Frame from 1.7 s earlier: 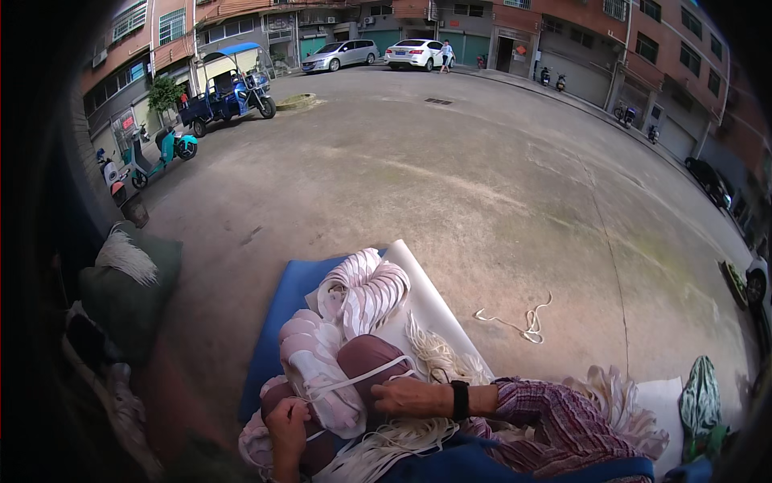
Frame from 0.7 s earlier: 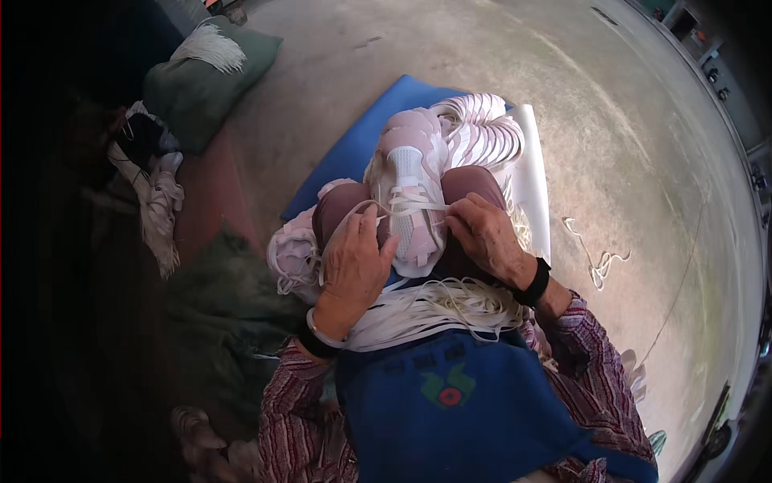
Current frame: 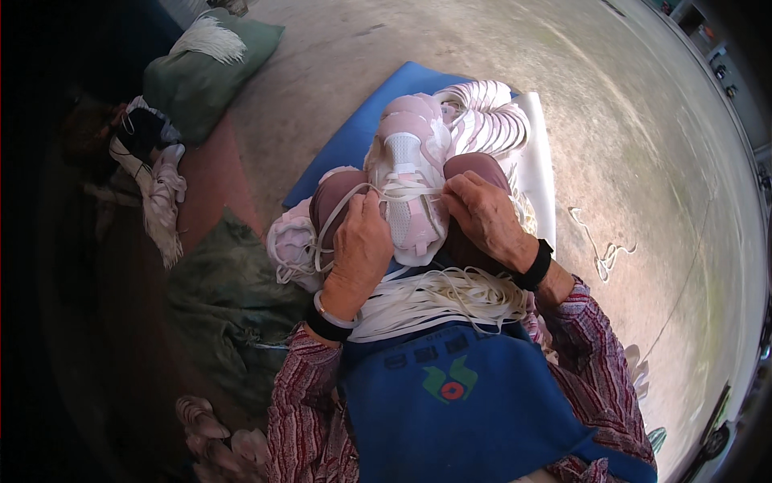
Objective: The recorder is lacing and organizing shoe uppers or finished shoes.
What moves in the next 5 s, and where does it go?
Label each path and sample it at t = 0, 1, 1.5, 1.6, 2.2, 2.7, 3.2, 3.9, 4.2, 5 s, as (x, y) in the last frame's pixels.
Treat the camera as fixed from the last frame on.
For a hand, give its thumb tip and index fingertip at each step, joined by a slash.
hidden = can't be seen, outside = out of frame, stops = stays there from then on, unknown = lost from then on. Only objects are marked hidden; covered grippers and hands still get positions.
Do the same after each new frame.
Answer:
left hand: (377, 212)/(374, 190) (387, 220)/(389, 210) (386, 213)/(387, 206) (380, 213)/(381, 207) (404, 233)/(405, 228) (422, 250)/(414, 245) (409, 293)/(415, 284) (398, 225)/(395, 214) (395, 223)/(395, 214) (402, 219)/(396, 216)
right hand: (446, 204)/(450, 194) (438, 207)/(438, 199) (434, 207)/(443, 204) (422, 218)/(432, 203) (432, 218)/(436, 204) (428, 213)/(432, 204) (426, 275)/(417, 266) (459, 236)/(459, 230) (465, 206)/(461, 198) (439, 207)/(441, 204)

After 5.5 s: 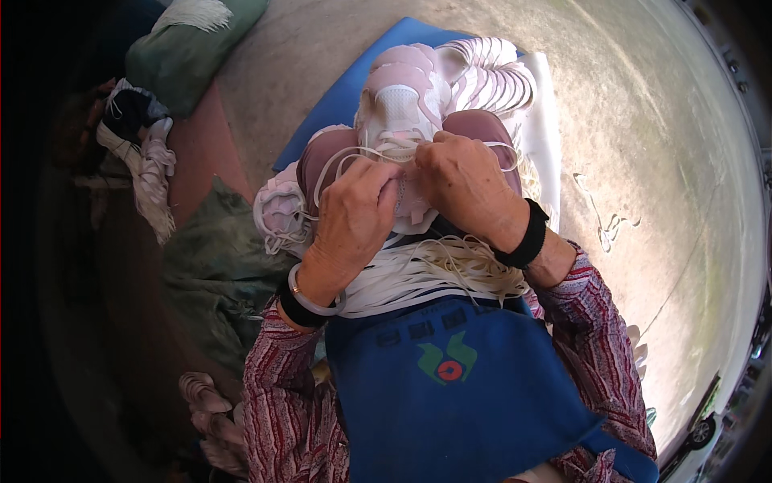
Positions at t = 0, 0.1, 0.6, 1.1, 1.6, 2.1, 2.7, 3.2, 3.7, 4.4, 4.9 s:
left hand: (394, 182)/(394, 171) (393, 181)/(394, 169) (390, 178)/(389, 172) (358, 192)/(361, 186) (376, 178)/(384, 168) (391, 175)/(392, 163) (350, 198)/(354, 191) (378, 187)/(384, 184) (387, 185)/(382, 183) (392, 176)/(387, 177) (403, 182)/(402, 174)
right hand: (429, 171)/(432, 167) (429, 167)/(437, 167) (429, 173)/(423, 168) (425, 168)/(419, 157) (424, 173)/(419, 171) (417, 182)/(413, 165) (388, 204)/(379, 192) (333, 334)/(330, 325) (341, 289)/(338, 283) (345, 282)/(336, 275) (347, 284)/(326, 274)

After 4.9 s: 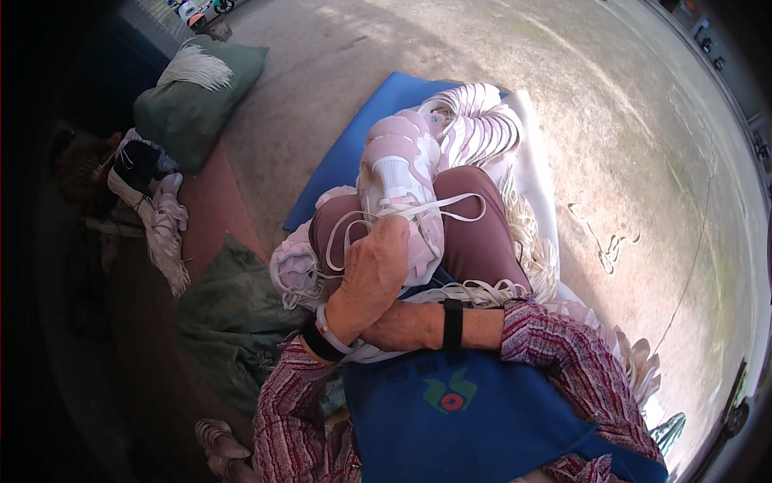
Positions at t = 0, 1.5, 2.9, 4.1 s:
pink and white shoe upper: (403, 210) (402, 210) (400, 208) (386, 214)
left hand: (404, 238)/(402, 231) (396, 268)/(380, 265) (397, 233)/(391, 234) (391, 240)/(386, 232)
right hand: (362, 331)/(343, 322) (408, 245)/(401, 228) (413, 236)/(408, 219) (404, 235)/(404, 223)

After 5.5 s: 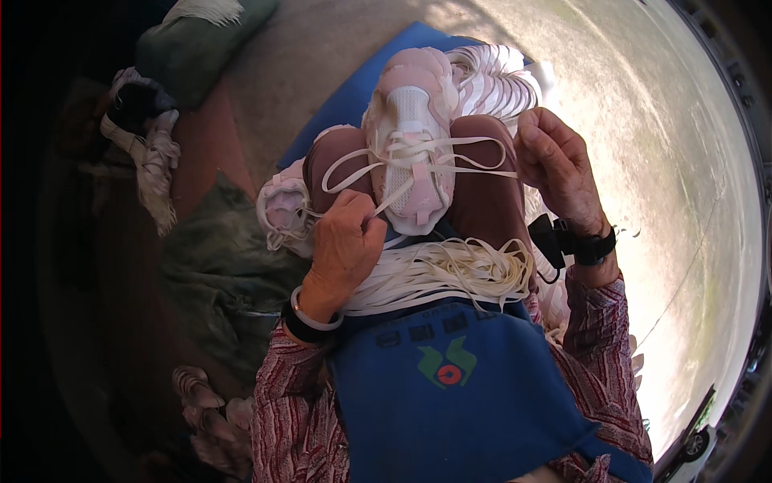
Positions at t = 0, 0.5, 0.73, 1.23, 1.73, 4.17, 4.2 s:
white flat shoelace: (413, 151) (412, 167) (412, 168) (413, 161) (409, 155) stops
left hand: (376, 214)/(367, 219) (224, 247)/(218, 254) (219, 243)/(213, 251) (304, 202)/(311, 187) (396, 180)/(390, 175) (393, 173)/(400, 160) (393, 173)/(402, 160)
right hand: (529, 126)/(520, 142) (644, 162)/(642, 164) (638, 155)/(633, 158) (469, 174)/(469, 166) (439, 170)/(445, 168) (428, 191)/(416, 180) (430, 187)/(417, 176)

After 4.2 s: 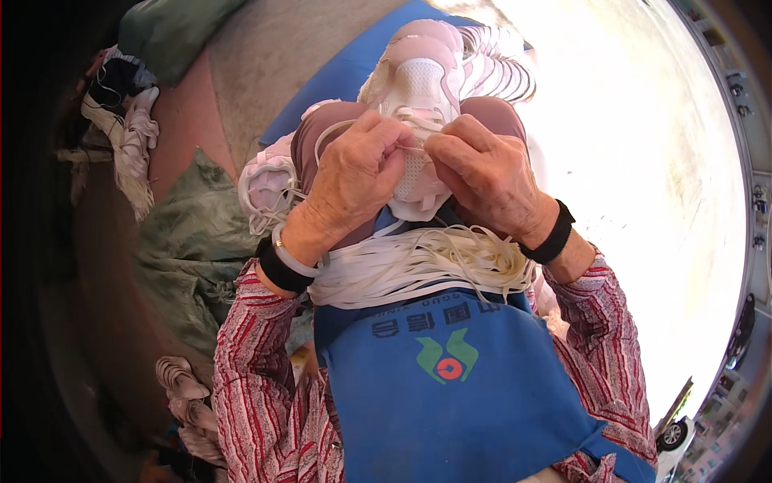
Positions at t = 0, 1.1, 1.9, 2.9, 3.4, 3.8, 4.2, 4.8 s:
left hand: (397, 152)/(407, 138) (403, 155)/(386, 159) (382, 159)/(375, 147) (249, 142)/(249, 113) (356, 198)/(363, 184) (354, 191)/(360, 183) (363, 179)/(366, 179) (327, 172)/(333, 159)
right hand: (438, 170)/(426, 157) (466, 163)/(460, 147) (476, 157)/(469, 135) (500, 157)/(497, 161) (484, 175)/(474, 175) (471, 150)/(464, 137) (464, 149)/(465, 135) (461, 151)/(462, 146)

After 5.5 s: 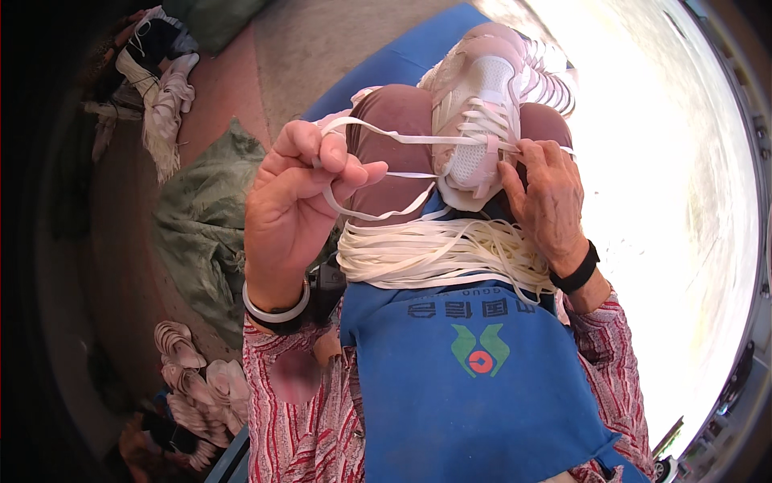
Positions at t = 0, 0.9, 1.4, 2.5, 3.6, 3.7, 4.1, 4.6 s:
white flat shoelace: (475, 139) (471, 136) (473, 143) (470, 116) (468, 126) (465, 127) (470, 124) (482, 132)
left hand: (322, 177)/(306, 154) (401, 170)/(405, 167) (420, 156)/(415, 162) (439, 125)/(437, 122) (430, 138)/(428, 123) (432, 145)/(432, 129) (430, 141)/(431, 132) (464, 204)/(484, 189)
right hand: (506, 167)/(517, 153) (505, 171)/(496, 143) (492, 189)/(494, 179) (457, 140)/(456, 132) (484, 151)/(489, 149) (477, 158)/(478, 151) (452, 149)/(456, 142) (494, 220)/(501, 221)

